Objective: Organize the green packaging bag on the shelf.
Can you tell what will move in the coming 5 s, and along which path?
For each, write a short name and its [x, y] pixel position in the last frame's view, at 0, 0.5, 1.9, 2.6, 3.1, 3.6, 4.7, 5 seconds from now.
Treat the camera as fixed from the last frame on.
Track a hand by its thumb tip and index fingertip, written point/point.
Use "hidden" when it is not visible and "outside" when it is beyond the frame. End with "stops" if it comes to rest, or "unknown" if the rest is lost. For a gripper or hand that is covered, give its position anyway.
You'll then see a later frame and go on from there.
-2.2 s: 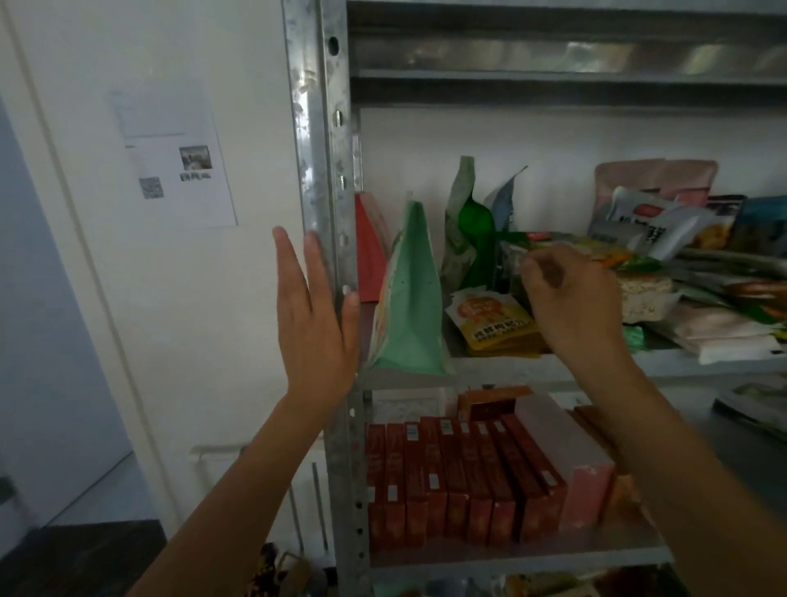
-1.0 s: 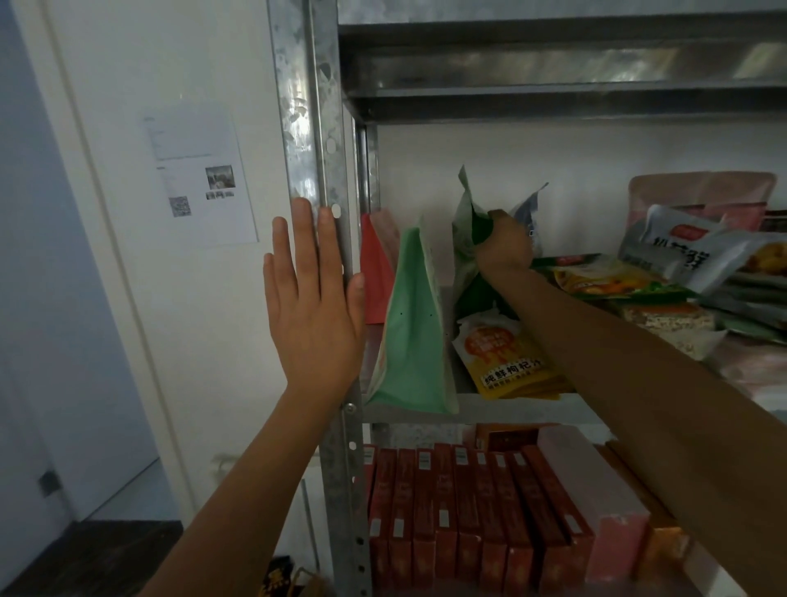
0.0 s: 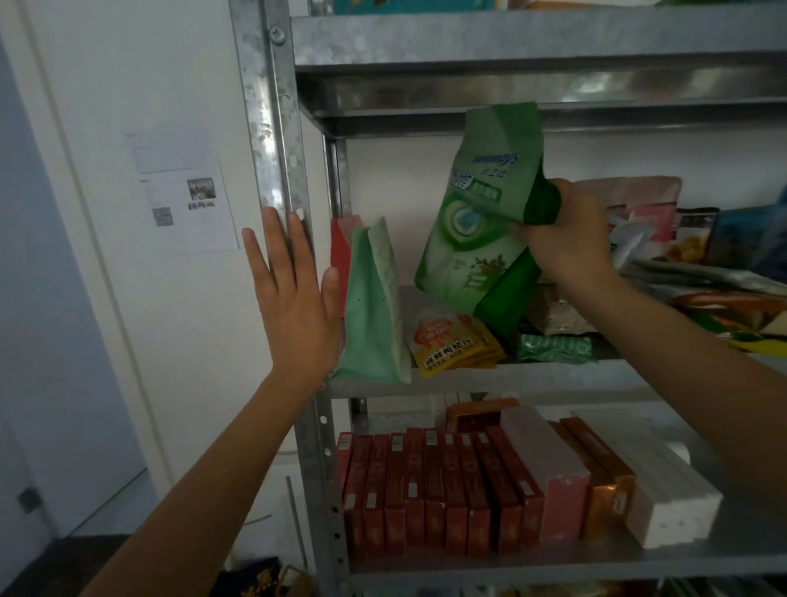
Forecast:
green Seaways laundry pod bag: [486, 222] [615, 348] [539, 531] [509, 578] outside outside outside outside
left hand: [329, 262]/[289, 217] [552, 400]/[547, 358] [496, 563]/[469, 511] outside/[445, 523] outside/[462, 536] [480, 567]/[461, 537] [429, 502]/[438, 496] outside/[484, 554]
right hand: [513, 218]/[522, 196] [637, 359]/[652, 318] [572, 527]/[561, 515] unknown

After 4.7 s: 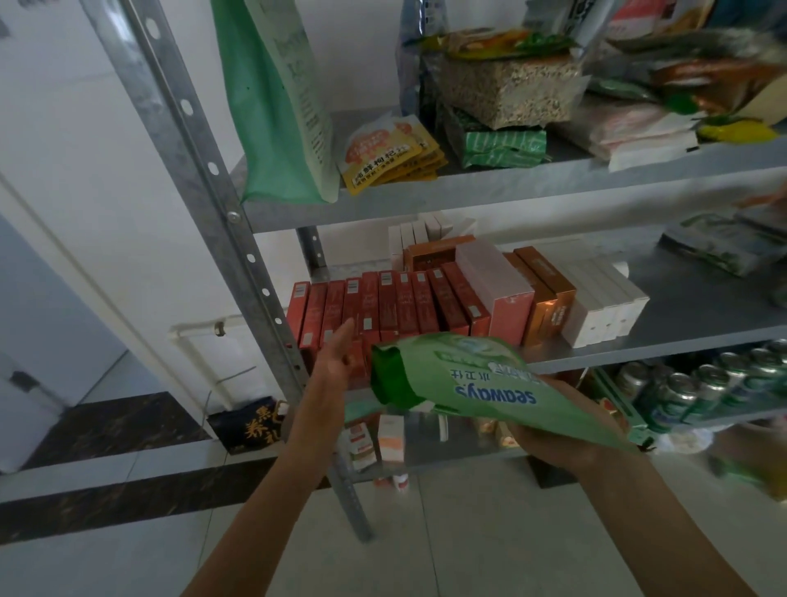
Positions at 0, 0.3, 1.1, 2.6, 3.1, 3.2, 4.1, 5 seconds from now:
green Seaways laundry pod bag: [486, 388] [482, 387] [446, 322] [460, 279] [421, 138] [413, 111] outside outside
left hand: [363, 320]/[379, 318] [423, 393]/[417, 356] [395, 307]/[355, 280] [399, 274]/[389, 238] unknown
right hand: [523, 374]/[486, 369] [527, 407]/[492, 388] [460, 384]/[474, 343] [525, 384]/[494, 300] unknown

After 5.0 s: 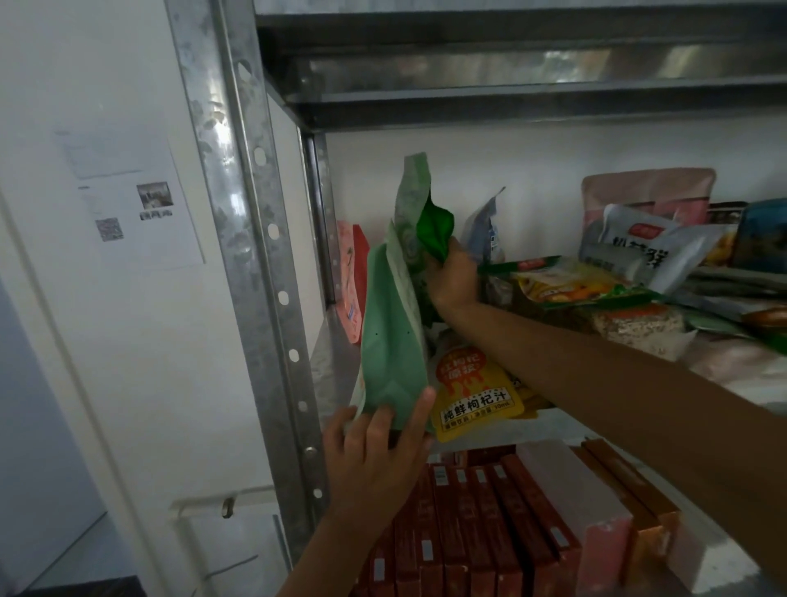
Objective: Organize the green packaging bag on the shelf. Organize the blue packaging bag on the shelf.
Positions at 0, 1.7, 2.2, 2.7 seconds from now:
green Seaways laundry pod bag: [421, 234] [431, 273] stops
pale blue and lilac laundry pod bag: [484, 240] hidden [513, 210] [549, 174]

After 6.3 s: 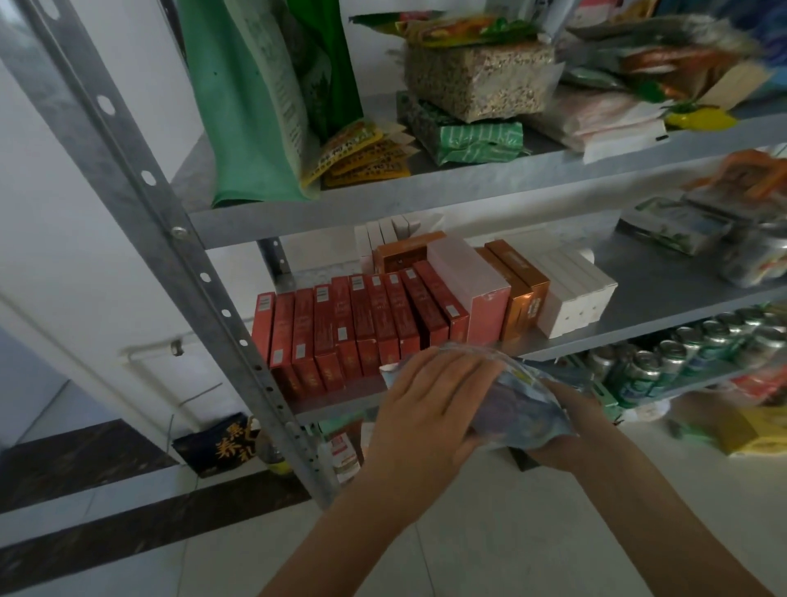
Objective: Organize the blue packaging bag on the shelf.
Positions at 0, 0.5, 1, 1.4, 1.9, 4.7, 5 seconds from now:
pale blue and lilac laundry pod bag: [504, 396] [512, 405] [508, 398] [508, 354] [522, 352] outside outside
left hand: [493, 427]/[492, 360] [483, 398]/[483, 401] [525, 416]/[503, 421] [462, 360]/[432, 349] [449, 385]/[369, 321] outside outside

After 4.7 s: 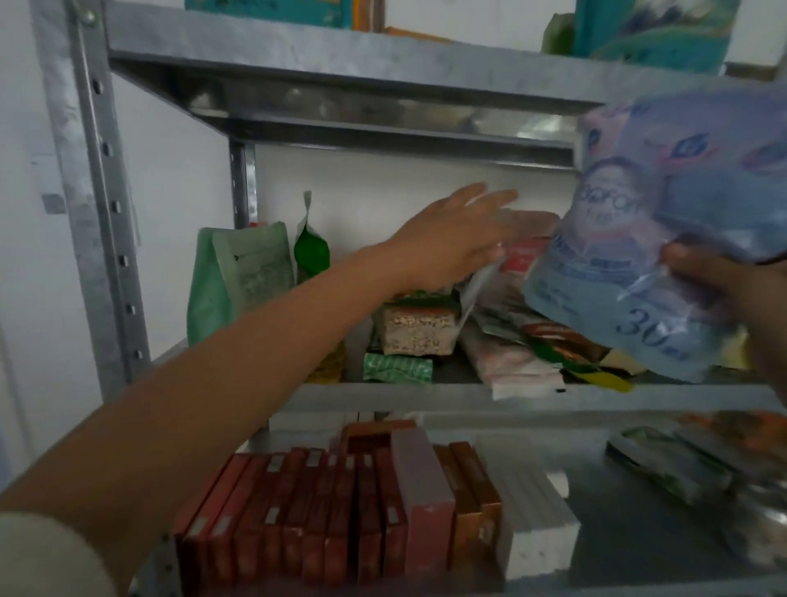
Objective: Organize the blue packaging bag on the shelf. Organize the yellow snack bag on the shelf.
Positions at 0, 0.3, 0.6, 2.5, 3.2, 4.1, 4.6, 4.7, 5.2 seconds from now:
pale blue and lilac laundry pod bag: [664, 234] [602, 227] [564, 210] [459, 236] [489, 277] stops
yellow and green seasoning bag: [421, 299] [421, 299] [421, 299] [421, 299] [421, 299] [404, 236] [503, 355] [527, 352] [443, 365]
silver-white pouch with red logo: [477, 289] [475, 291] [471, 286] [452, 288] [472, 288] stops
left hand: [497, 248]/[520, 225] [465, 255]/[500, 249] [442, 255]/[463, 260] [447, 243]/[442, 255] [456, 210]/[439, 211] [398, 226]/[412, 219] [508, 383]/[416, 326] [525, 432]/[480, 366] [457, 414]/[432, 402]
right hand: [669, 231]/[673, 239] [585, 240]/[606, 214] [551, 217]/[571, 200] [447, 259]/[445, 265] [491, 230]/[486, 254] [511, 244]/[516, 214] [551, 352]/[522, 327] [554, 355]/[545, 333] [563, 380]/[509, 360]

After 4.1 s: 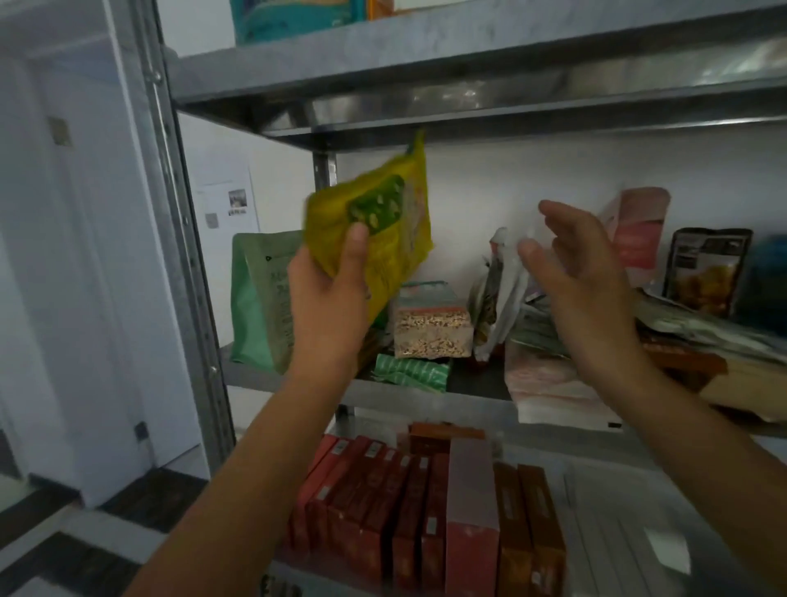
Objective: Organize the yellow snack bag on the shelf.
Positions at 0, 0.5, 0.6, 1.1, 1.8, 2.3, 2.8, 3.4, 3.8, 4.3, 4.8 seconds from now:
yellow and green seasoning bag: [373, 231] [496, 370] [526, 369] [387, 374] [455, 454] [384, 504] [366, 529] outside [339, 571] [267, 441] [328, 421]
left hand: [358, 221]/[371, 213] [441, 402]/[362, 327] [458, 466]/[404, 377] [369, 428]/[357, 410] [418, 503]/[416, 468] [358, 526]/[346, 478] [309, 525]/[318, 517] outside outside/[300, 583] [231, 475]/[228, 456] [306, 514]/[309, 457]
right hand: [523, 233]/[540, 195] [538, 371]/[530, 336] [544, 375]/[556, 346] [517, 409]/[484, 376] [468, 418]/[450, 462] [478, 511]/[444, 464] [423, 579]/[380, 551] outside [339, 567]/[348, 540] [298, 499]/[342, 456] [322, 434]/[335, 420]

